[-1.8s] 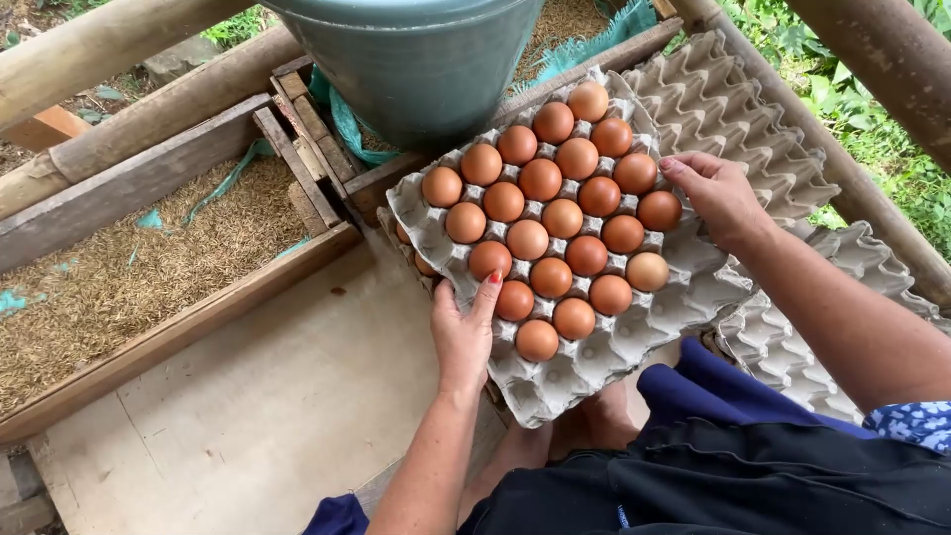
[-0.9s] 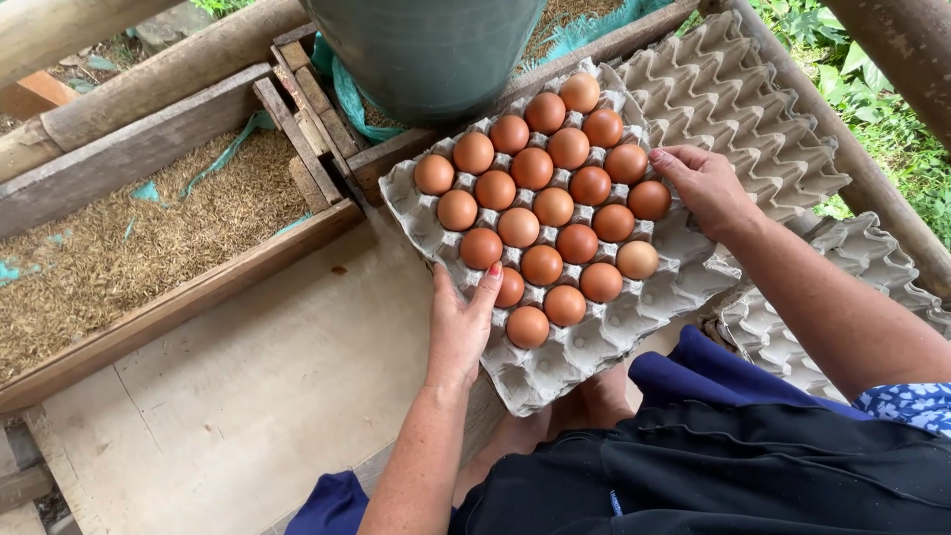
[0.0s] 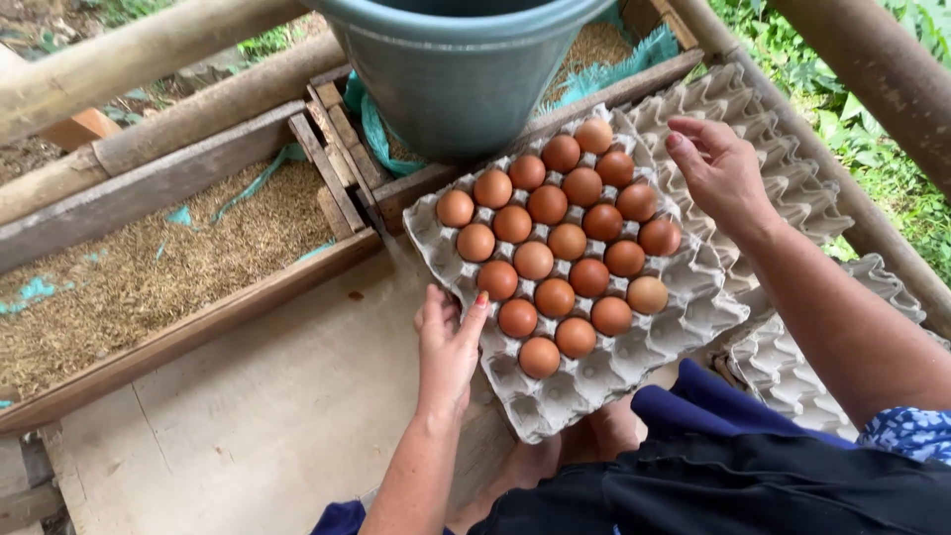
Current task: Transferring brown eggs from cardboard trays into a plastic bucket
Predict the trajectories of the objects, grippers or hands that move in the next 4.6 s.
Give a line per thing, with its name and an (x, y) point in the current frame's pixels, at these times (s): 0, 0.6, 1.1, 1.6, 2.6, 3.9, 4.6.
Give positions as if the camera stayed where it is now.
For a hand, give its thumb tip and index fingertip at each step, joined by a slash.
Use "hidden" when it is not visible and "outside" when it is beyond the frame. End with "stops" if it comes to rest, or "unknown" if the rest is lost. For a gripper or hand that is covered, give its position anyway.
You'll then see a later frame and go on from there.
cardboard egg tray: (566, 273) (543, 245) stops
green plastic bucket: (458, 67) (430, 23) (142, 168) (106, 431) (255, 395) (275, 406) (286, 407)
white cloth: hidden (217, 410) (217, 410) (217, 410) (217, 410) (263, 320) (269, 182)
left hand: (482, 304)/(436, 291) outside (12, 260)/outside outside outside (80, 515)/(45, 490) outside/(65, 522)
right hand: (673, 143)/(670, 126) outside (494, 29)/(476, 14) (355, 400)/(322, 336) (328, 411)/(320, 390) (289, 321)/(306, 309) (287, 191)/(298, 160)

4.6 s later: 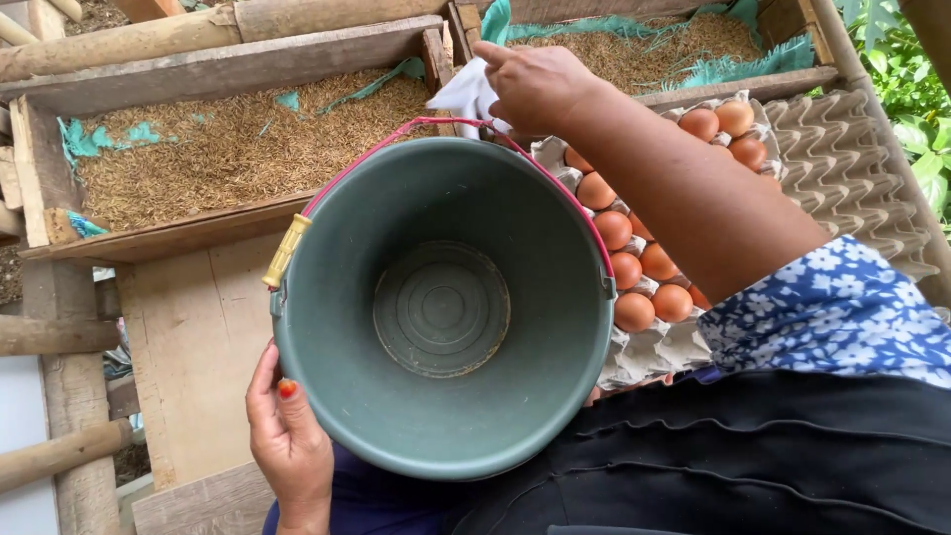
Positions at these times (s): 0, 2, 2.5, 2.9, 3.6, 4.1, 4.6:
green plastic bucket: (443, 308) (468, 283) stops
brown egg: (633, 312) (633, 312) hidden hidden hidden (535, 220) hidden
brown egg: (672, 302) (672, 302) (672, 302) (692, 295) (732, 281) (619, 239) hidden
left hand: (291, 387)/(275, 348) (554, 403)/(552, 359) (709, 291)/(702, 290) (701, 290)/(691, 278) (710, 287)/(715, 281) (541, 250)/(539, 199) (413, 262)/(413, 239)
right hand: (494, 110)/(511, 84) (701, 210)/(686, 191) (731, 308)/(740, 277) (734, 274)/(730, 265) (763, 306)/(746, 261) (664, 268)/(613, 214) (460, 235)/(453, 231)

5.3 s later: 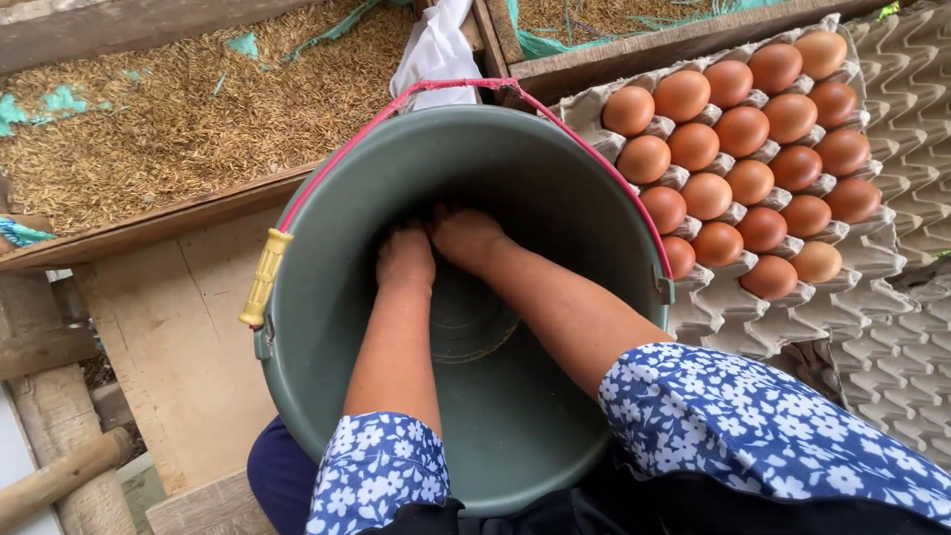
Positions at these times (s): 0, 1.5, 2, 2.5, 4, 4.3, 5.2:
brown egg: (676, 257) hidden hidden (658, 241) hidden hidden hidden
brown egg: (768, 276) (759, 283) (794, 285) (872, 292) hidden hidden (517, 264)
left hand: (412, 247)/(413, 232) (710, 269)/(702, 254) (727, 269)/(719, 263) (644, 302)/(653, 203) (446, 267)/(449, 271) (454, 258)/(457, 263) (739, 201)/(732, 196)
right hand: (445, 227)/(444, 227) (791, 305)/(794, 280) (823, 326)/(816, 275) (938, 358)/(873, 260) (470, 235)/(474, 245) (477, 219)/(479, 235) (848, 272)/(849, 231)

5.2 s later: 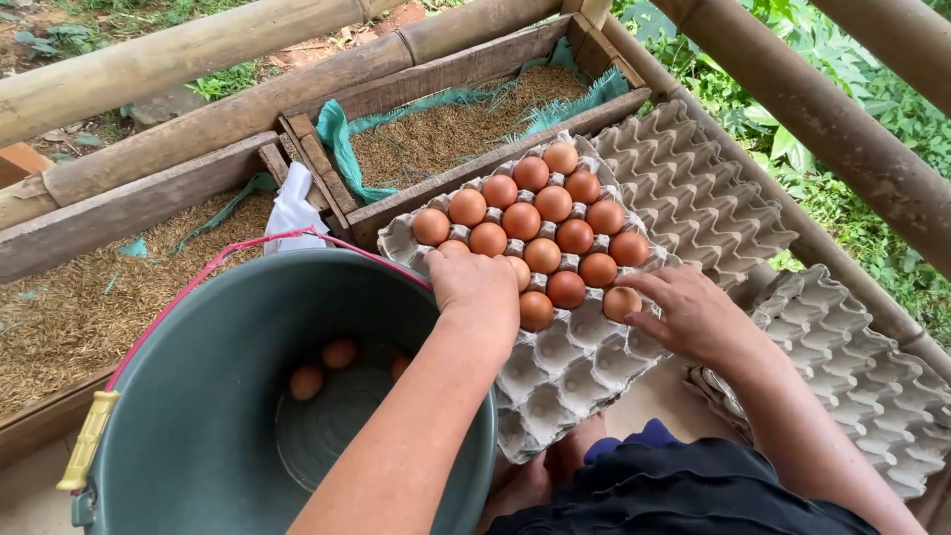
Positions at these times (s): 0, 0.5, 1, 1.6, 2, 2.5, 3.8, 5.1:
brown egg: hidden hidden (485, 286) (296, 362) hidden hidden (307, 407) (307, 407)
pale brown egg: (621, 303) (619, 302) (639, 305) hidden hidden hidden (353, 351) (353, 351)
left hand: (488, 285)/(498, 278) (486, 276)/(494, 278) (481, 300)/(478, 267) (296, 366)/(289, 339) (336, 406)/(314, 381) (304, 396)/(313, 390) (531, 292)/(530, 285) (268, 405)/(251, 383)
right hand: (626, 317)/(620, 281) (607, 317)/(611, 288) (661, 320)/(647, 281) (358, 393)/(345, 352) (346, 346)/(353, 352) (340, 356)/(350, 367) (566, 293)/(550, 266) (305, 391)/(297, 373)

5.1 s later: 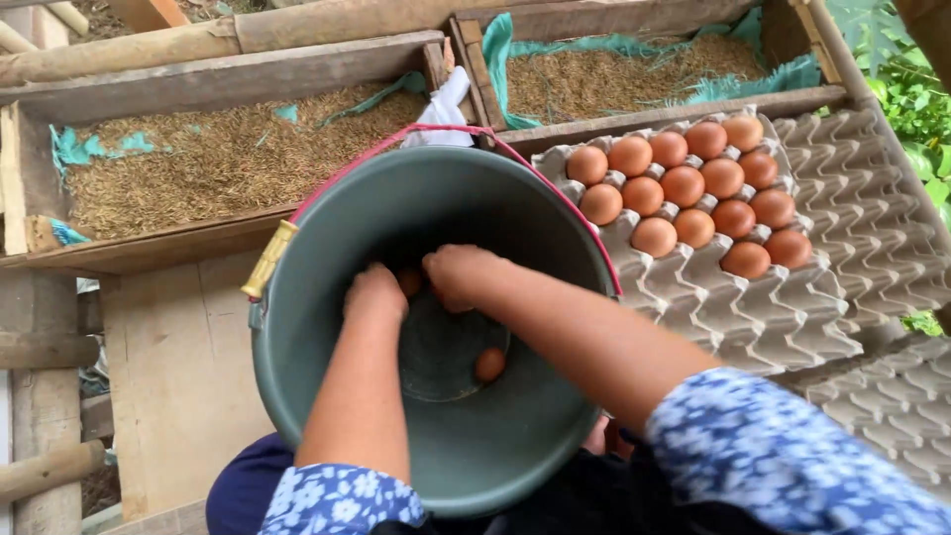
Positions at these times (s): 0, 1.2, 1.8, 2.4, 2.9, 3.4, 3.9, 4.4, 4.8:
pale brown egg: (654, 236) (654, 236) hidden hidden (677, 227) (435, 289) hidden hidden hidden
brown egg: (788, 248) (788, 248) (788, 248) (786, 256) (870, 241) (471, 299) hidden hidden hidden
left hand: (395, 305)/(381, 282) (390, 270)/(395, 278) (680, 243)/(688, 240) (669, 254)/(684, 245) (692, 255)/(704, 193) (444, 305)/(439, 280) (433, 334)/(425, 326) stops
right hand: (446, 301)/(439, 283) (429, 287)/(434, 298) (821, 266)/(795, 232) (813, 280)/(799, 232) (899, 284)/(898, 216) (492, 319)/(463, 277) (469, 308)/(457, 296) (458, 312)/(453, 317) (462, 318)/(465, 328)

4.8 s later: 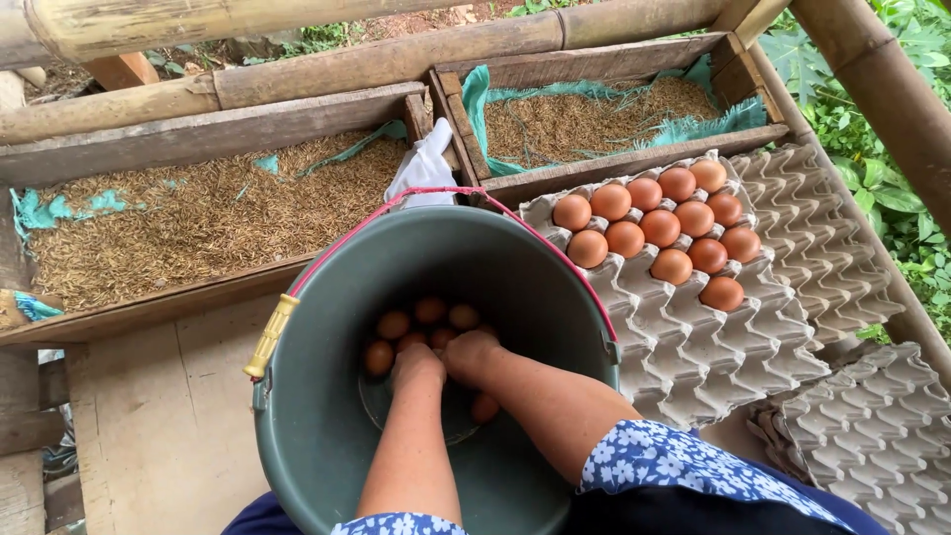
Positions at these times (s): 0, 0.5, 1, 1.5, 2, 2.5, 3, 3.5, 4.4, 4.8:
brown egg: (672, 266) (672, 266) (672, 266) (656, 275) (635, 287) (607, 303) hidden hidden hidden hidden
brown egg: (722, 294) (722, 294) (722, 294) (738, 299) (761, 300) (836, 296) (450, 384) hidden hidden (450, 408)
left hand: (428, 375)/(430, 364) (468, 275)/(451, 295) (682, 279)/(696, 271) (708, 269)/(707, 254) (721, 270)/(720, 259) (613, 330)/(604, 295) (397, 387)/(391, 361) (395, 394)/(404, 374) (399, 377)/(397, 373) (424, 334)/(423, 331)
right hand: (460, 354)/(462, 363) (499, 269)/(487, 282) (766, 302)/(760, 273) (768, 319)/(760, 292) (786, 326)/(780, 283) (870, 343)/(829, 267) (483, 403)/(457, 381) (453, 386)/(437, 374) (434, 388)/(442, 391) (469, 378)/(473, 376)

